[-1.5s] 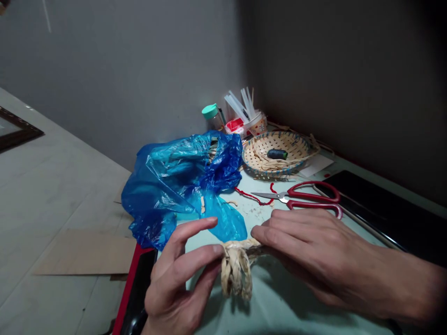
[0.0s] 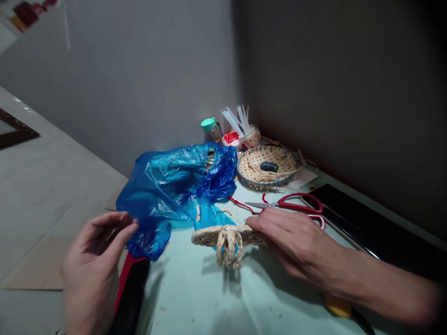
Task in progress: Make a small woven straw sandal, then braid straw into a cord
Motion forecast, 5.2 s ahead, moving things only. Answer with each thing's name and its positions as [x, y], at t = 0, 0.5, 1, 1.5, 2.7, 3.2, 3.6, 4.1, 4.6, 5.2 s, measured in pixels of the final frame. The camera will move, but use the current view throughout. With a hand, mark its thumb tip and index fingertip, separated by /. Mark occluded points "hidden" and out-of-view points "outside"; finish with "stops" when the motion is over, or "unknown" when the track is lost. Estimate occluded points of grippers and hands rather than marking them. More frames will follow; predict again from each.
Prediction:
small woven straw sandal: [230, 238] [231, 241] [228, 243] [226, 248] [230, 286] [230, 274] [231, 271] [235, 271] [239, 267] [243, 269]
left hand: [142, 225]/[134, 212] [184, 233]/[189, 240] [187, 235]/[191, 259] [191, 246]/[195, 232] [224, 272]/[230, 268] [226, 272]/[229, 268] [221, 271]/[224, 265] [224, 265]/[229, 245] [225, 259]/[229, 246] [226, 255]/[224, 237]
right hand: [269, 237]/[247, 233] [265, 236]/[248, 232] [262, 242]/[246, 236] [261, 243]/[240, 234] [261, 288]/[221, 267] [260, 273]/[221, 247] [261, 237]/[253, 246] [261, 230]/[270, 246] [273, 226]/[288, 246] [269, 225]/[254, 225]

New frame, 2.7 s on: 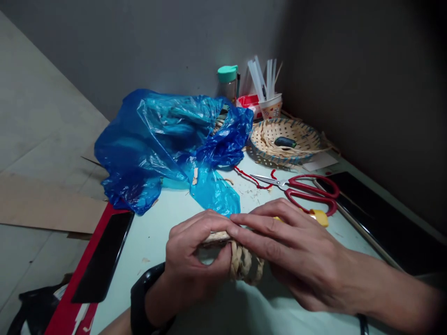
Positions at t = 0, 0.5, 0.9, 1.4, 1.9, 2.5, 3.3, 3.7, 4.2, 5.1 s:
small woven straw sandal: [237, 253] [241, 242] [240, 238] [246, 239] [250, 236] [252, 237] [242, 241] [241, 244] [250, 254] [223, 223]
left hand: [229, 238]/[241, 235] [231, 238]/[239, 235] [226, 236]/[235, 231] [230, 231]/[245, 211] [234, 225]/[241, 212] [235, 221]/[231, 203] [229, 227]/[238, 216] [228, 228]/[242, 223] [238, 237]/[257, 230] [208, 240]/[232, 229]
right hand: [271, 259]/[232, 233] [278, 245]/[240, 210] [296, 207]/[280, 215] [293, 199]/[300, 220] [314, 197]/[329, 222] [314, 194]/[292, 192] [259, 218]/[251, 221] [259, 224]/[246, 226] [278, 239]/[259, 245] [353, 257]/[338, 254]

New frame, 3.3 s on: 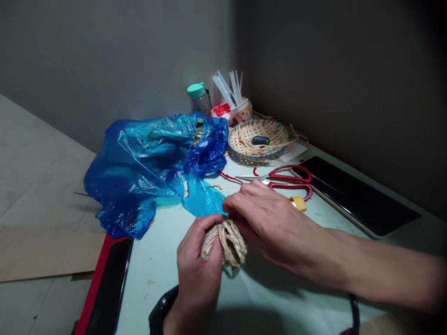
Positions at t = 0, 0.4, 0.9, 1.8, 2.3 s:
small woven straw sandal: [229, 242] [228, 244] [234, 252] [207, 229] [206, 222]
left hand: [218, 232]/[223, 219] [217, 233]/[226, 226] [225, 239]/[237, 229] [198, 248]/[213, 233] [200, 242]/[213, 224]
right hand: [240, 217]/[233, 222] [239, 223]/[231, 228] [253, 233]/[240, 242] [324, 233]/[313, 233] [335, 215]/[342, 233]

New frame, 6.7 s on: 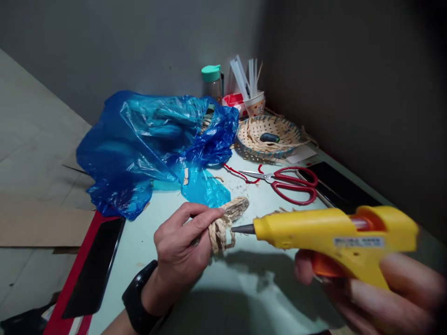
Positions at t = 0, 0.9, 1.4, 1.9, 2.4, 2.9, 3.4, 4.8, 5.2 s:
small woven straw sandal: [222, 226] [201, 203] [133, 179] [228, 225] [226, 232] [226, 233] [226, 233] [227, 193] [226, 199]
left hand: [211, 219]/[226, 212] [192, 193]/[188, 182] [123, 174]/[123, 169] [214, 213]/[210, 205] [226, 223]/[224, 215] [231, 223]/[227, 217] [228, 223]/[228, 218] [215, 213]/[207, 195] [216, 210]/[210, 200]

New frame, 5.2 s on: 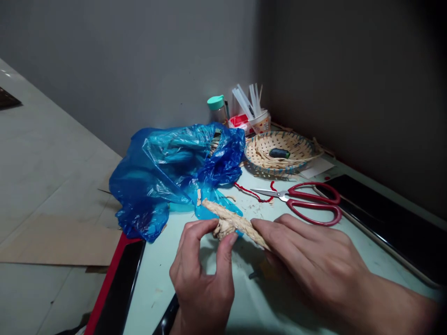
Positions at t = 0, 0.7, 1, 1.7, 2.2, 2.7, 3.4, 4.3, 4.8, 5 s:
small woven straw sandal: [234, 224] [237, 232] [237, 216] [236, 215] [234, 223] [261, 251] [250, 243] [262, 264] [257, 274] [259, 278]
left hand: [226, 236]/[218, 226] [226, 233]/[224, 235] [212, 224]/[219, 210] [198, 215]/[192, 240] [230, 227]/[237, 237] [257, 253]/[255, 270] [246, 242]/[248, 238] [241, 262]/[254, 241] [245, 263]/[253, 265] [244, 259]/[255, 273]
right hand: [271, 244]/[254, 227] [271, 260]/[248, 237] [271, 234]/[257, 231] [261, 214]/[245, 207] [258, 218]/[246, 218] [272, 227]/[253, 207] [258, 247]/[248, 182] [278, 192]/[278, 208] [255, 244]/[266, 259] [253, 249]/[274, 269]

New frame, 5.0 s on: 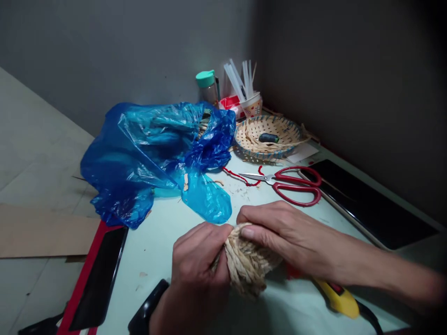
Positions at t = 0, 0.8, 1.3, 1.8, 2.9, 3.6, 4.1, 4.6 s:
small woven straw sandal: [244, 256] [256, 234] [275, 233] [298, 261] [308, 239] [292, 255] [212, 251] [185, 271]
left hand: [231, 239]/[241, 252] [235, 223]/[242, 217] [254, 223]/[239, 241] [276, 245]/[241, 252] [260, 295]/[268, 319] [262, 259]/[251, 232] [228, 270]/[210, 233] [192, 289]/[186, 248]
right hand: [240, 228]/[260, 246] [257, 193]/[262, 204] [273, 177]/[280, 192] [288, 186]/[268, 197] [294, 169]/[274, 186] [264, 184]/[262, 204] [282, 161]/[279, 178] unknown

